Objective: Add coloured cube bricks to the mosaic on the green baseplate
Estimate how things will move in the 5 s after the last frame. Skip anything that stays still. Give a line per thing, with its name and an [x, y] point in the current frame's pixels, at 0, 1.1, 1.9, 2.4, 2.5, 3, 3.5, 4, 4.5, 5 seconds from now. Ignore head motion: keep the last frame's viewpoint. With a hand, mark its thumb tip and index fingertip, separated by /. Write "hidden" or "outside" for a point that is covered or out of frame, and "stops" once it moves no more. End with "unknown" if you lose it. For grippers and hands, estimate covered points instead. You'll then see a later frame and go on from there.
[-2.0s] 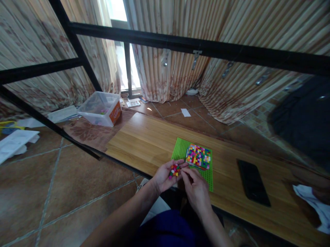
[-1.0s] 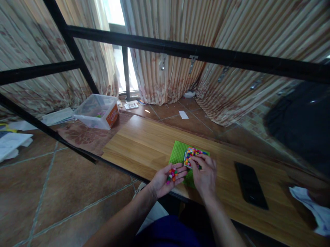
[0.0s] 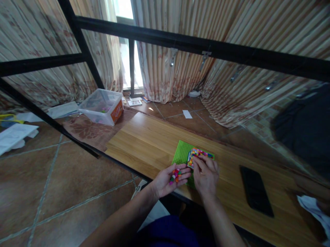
green cube brick: hidden hidden [184, 172] [200, 166] [201, 163] [196, 159] [195, 159] hidden hidden hidden
right hand: [195, 162]/[192, 159] [183, 177]/[180, 171] [186, 175]/[184, 174] [201, 169]/[200, 165] [202, 167]/[201, 163] [197, 160]/[196, 158] [195, 160]/[194, 159] [199, 164]/[196, 161] [197, 164]/[194, 160] [195, 168]/[192, 162]

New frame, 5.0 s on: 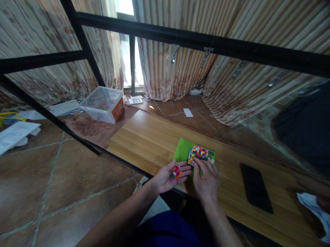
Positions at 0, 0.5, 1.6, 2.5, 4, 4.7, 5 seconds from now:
red cube brick: hidden [175, 169] [198, 157] [198, 158] hidden hidden hidden
small cube brick: hidden hidden hidden hidden [180, 168] [199, 162] [201, 159]
right hand: [195, 164]/[192, 159] [178, 169]/[175, 167] [201, 159]/[199, 157] [199, 162]/[197, 158] [181, 170]/[179, 167] [200, 165]/[197, 162] [204, 161]/[199, 159]

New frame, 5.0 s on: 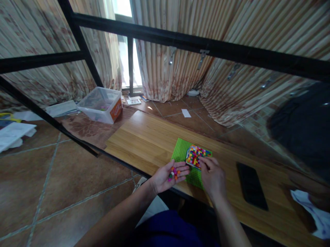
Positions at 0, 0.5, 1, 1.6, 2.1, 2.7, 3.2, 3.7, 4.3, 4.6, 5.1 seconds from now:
small cube brick: [199, 158] [196, 153] [196, 152] hidden hidden hidden hidden hidden hidden hidden hidden
pink cube brick: hidden hidden hidden hidden hidden [176, 171] [191, 168] [199, 159] [200, 158] hidden hidden
right hand: [202, 160]/[197, 159] [198, 158]/[194, 153] [197, 158]/[195, 151] [200, 162]/[197, 157] [199, 162]/[194, 157] [179, 174]/[174, 170] [193, 170]/[189, 168] [202, 159]/[200, 158] [202, 161]/[201, 158] [201, 162]/[198, 159] [200, 162]/[198, 159]

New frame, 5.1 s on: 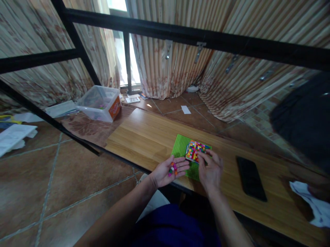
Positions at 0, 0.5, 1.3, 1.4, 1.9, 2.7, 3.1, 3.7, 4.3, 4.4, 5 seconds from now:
orange cube brick: [176, 172] [176, 172] [203, 159] [204, 156] [199, 152] hidden hidden hidden hidden hidden hidden
light pink cube brick: hidden hidden hidden hidden hidden hidden hidden [175, 167] [196, 161] [201, 159] [202, 154]
right hand: [200, 156]/[198, 153] [176, 174]/[177, 171] [205, 162]/[201, 158] [205, 159]/[202, 156] [200, 153]/[199, 154] [202, 158]/[199, 154] [202, 158]/[198, 154] [177, 171]/[174, 166] [197, 163]/[195, 162] [203, 160]/[202, 160] [203, 155]/[201, 154]

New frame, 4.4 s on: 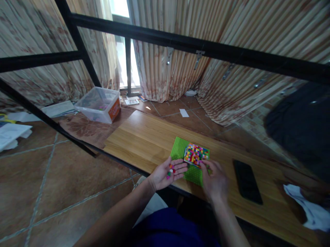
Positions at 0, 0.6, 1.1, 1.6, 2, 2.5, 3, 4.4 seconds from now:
magenta cube brick: hidden hidden hidden [174, 171] [173, 170] [174, 171] [174, 171] [200, 158]
right hand: [202, 163]/[200, 162] [201, 157]/[199, 157] [203, 161]/[201, 158] [201, 161]/[198, 157] [201, 163]/[199, 158] [175, 173]/[173, 169] [175, 174]/[173, 172] [201, 159]/[201, 158]

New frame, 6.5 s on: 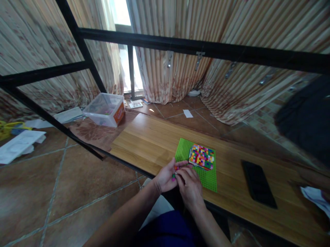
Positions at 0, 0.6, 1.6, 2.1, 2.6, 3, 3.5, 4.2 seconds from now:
white cube brick: hidden [210, 168] [209, 156] hidden hidden hidden hidden hidden
pink cube brick: hidden hidden hidden hidden hidden [179, 169] [211, 168] [209, 158]
right hand: [177, 174]/[174, 173] [211, 170]/[207, 167] [208, 158]/[210, 156] [211, 160]/[211, 157] [179, 170]/[175, 166] [182, 170]/[179, 169] [212, 170]/[209, 168] [211, 159]/[211, 158]

